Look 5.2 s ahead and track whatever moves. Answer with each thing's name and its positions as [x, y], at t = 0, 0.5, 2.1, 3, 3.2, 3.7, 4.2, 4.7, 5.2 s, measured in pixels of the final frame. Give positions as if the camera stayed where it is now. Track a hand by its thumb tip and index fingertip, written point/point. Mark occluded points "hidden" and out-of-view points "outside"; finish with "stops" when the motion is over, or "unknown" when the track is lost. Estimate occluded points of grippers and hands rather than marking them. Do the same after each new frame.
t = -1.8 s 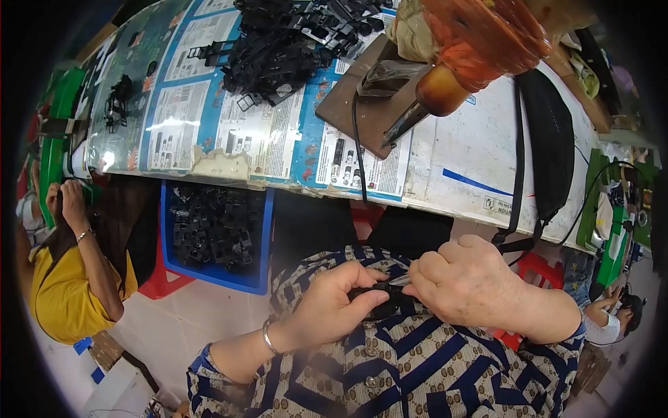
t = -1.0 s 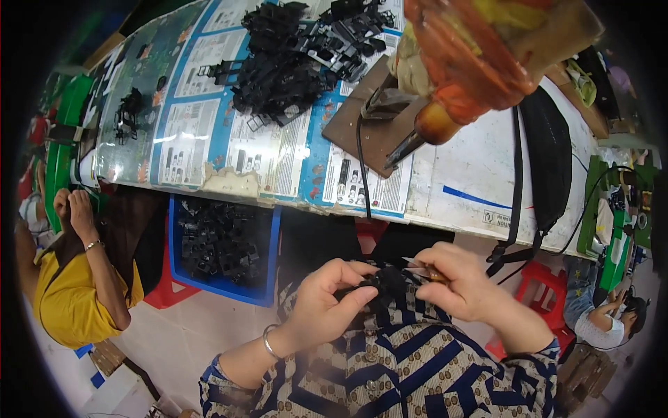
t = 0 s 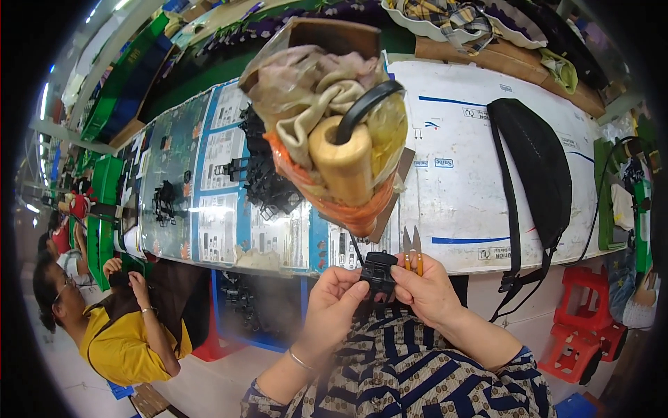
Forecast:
black plastic toy vehicle body: [379, 273] [377, 257] [379, 254] [379, 258] [375, 263] [361, 296] [359, 299] [352, 285] [355, 288]
orange-handled thread snips: [413, 255] [412, 236] [412, 226] [413, 231] [407, 235] [396, 278] [393, 281] [389, 270] [388, 270]
left hand: [364, 285]/[361, 281] [365, 268]/[367, 261] unknown
right hand: [395, 268]/[393, 265] [393, 250]/[392, 248] [393, 239]/[395, 239] [395, 244]/[394, 243] [391, 254]/[390, 252] [380, 297]/[374, 294] [375, 301]/[375, 303] [372, 284]/[371, 289] [370, 292]/[370, 293]

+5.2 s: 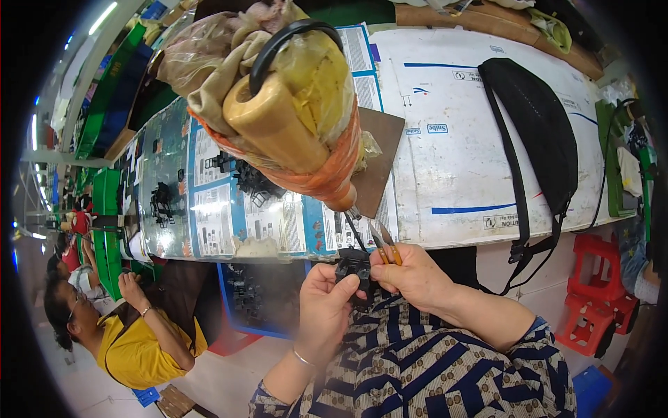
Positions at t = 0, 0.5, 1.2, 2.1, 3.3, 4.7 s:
black plastic toy vehicle body: [354, 269] [350, 268] [354, 259] [345, 233] stops
orange-handled thread snips: [387, 247] [385, 248] [389, 242] [378, 205] [380, 202] [382, 200]
left hand: [353, 277]/[345, 274] [347, 280]/[340, 278] [354, 267]/[344, 267] [342, 233]/[333, 234] [344, 230]/[333, 230] [345, 227]/[336, 228]
right hand: [369, 271]/[370, 272] [369, 270]/[369, 275] [374, 261]/[372, 267] [364, 226]/[358, 224] [365, 223]/[358, 219] [367, 221]/[361, 217]

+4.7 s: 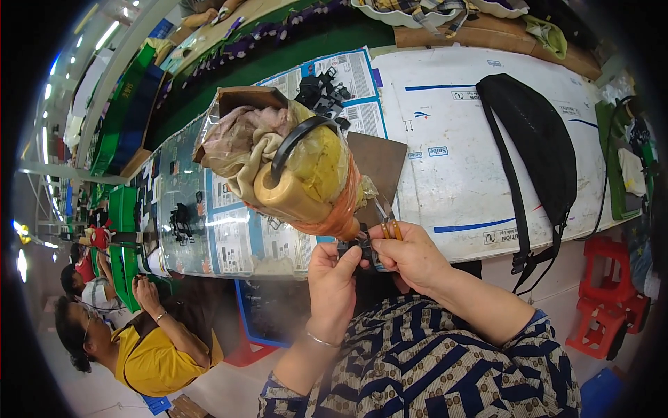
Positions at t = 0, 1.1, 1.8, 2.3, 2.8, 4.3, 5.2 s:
black plastic toy vehicle body: [357, 250] [355, 251] [353, 254] [353, 282] [359, 308] [378, 313] [386, 304]
orange-handled thread snips: [388, 222] [388, 224] [388, 233] [407, 259] [395, 296] [410, 294] [417, 292]
left hand: [355, 248]/[346, 249] [356, 250]/[346, 248] [355, 261]/[347, 261] [350, 288]/[345, 282] [344, 302]/[367, 300] [367, 317]/[374, 289] [392, 324]/[389, 298]
right hand: [375, 241]/[369, 238] [375, 244]/[367, 240] [375, 253]/[370, 250] [393, 280]/[384, 274] [378, 317]/[371, 307] [394, 308]/[392, 304] [400, 308]/[403, 308]

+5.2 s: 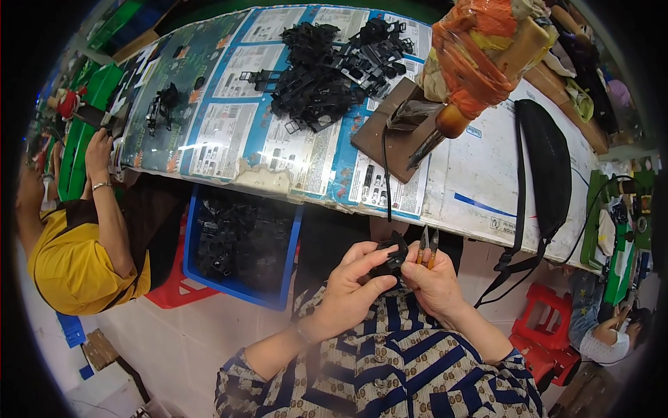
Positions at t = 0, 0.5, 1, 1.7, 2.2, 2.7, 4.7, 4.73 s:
black plastic toy vehicle body: [389, 257] [352, 256] [215, 230] hidden hidden hidden hidden hidden
orange-handled thread snips: [427, 251] [417, 249] [402, 255] [396, 253] [400, 251] [393, 250] [414, 253] [415, 253]
black plastic toy vehicle body: hidden hidden hidden hidden hidden [286, 95] [373, 255] [374, 256]
left hand: [391, 282]/[396, 251] [350, 274]/[345, 242] [232, 236]/[207, 220] [213, 186]/[207, 176] [314, 122]/[311, 87] [272, 108]/[274, 95] [354, 258]/[357, 232] [355, 258]/[359, 233]
right hand: [404, 265]/[407, 266] [398, 263]/[394, 261] [389, 269]/[385, 269] [384, 268]/[379, 268] [389, 266]/[385, 266] [385, 267]/[380, 267] [391, 269]/[390, 261] [392, 270]/[391, 262]

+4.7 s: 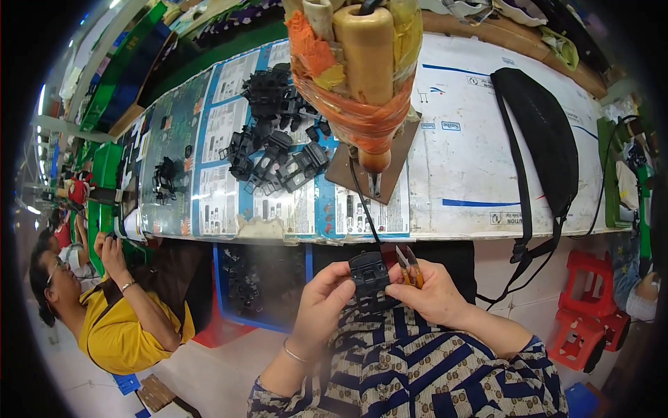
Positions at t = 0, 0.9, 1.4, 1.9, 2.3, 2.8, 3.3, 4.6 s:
orange-handled thread snips: [410, 270] [402, 278] [403, 280] [419, 270] [411, 276] [410, 282] [415, 281] [380, 271]
black plastic toy vehicle body: [369, 280] [370, 293] [373, 297] [395, 309] [407, 318] [405, 321] [408, 321] [343, 302]
left hand: [351, 286]/[354, 261] [365, 298]/[378, 279] [372, 302]/[381, 278] [393, 319]/[383, 294] [396, 325]/[390, 316] [393, 323]/[388, 318] [396, 320]/[393, 315] [342, 284]/[349, 292]
right hand: [388, 292]/[389, 283] [386, 298]/[386, 297] [387, 299]/[387, 300] [399, 290]/[394, 287] [398, 302]/[397, 303] [397, 305]/[400, 309] [402, 307]/[404, 305] [366, 290]/[358, 287]

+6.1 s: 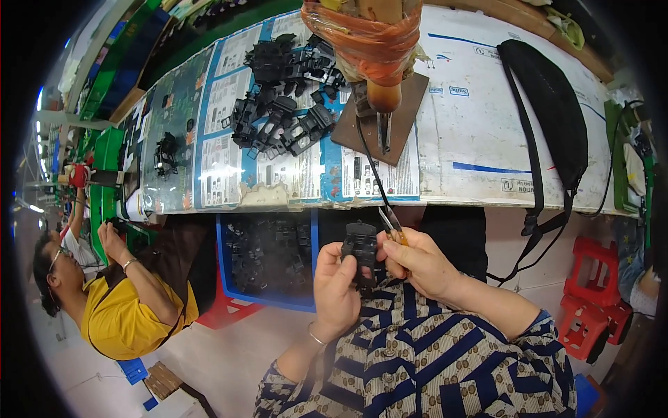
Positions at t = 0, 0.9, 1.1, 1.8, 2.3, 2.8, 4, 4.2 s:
orange-handled thread snips: [394, 229] [423, 223] [430, 202] [434, 168] hidden hidden hidden hidden
black plastic toy vehicle body: [360, 251] [389, 244] [394, 221] [394, 189] stops
left hand: [344, 254]/[352, 248] [379, 255]/[376, 244] [385, 233]/[382, 222] [391, 195]/[389, 177] [384, 187]/[384, 170] stops
right hand: [386, 240]/[380, 248] [413, 239]/[404, 234] [414, 214]/[407, 218] [415, 171]/[409, 178] [412, 165]/[407, 171] stops

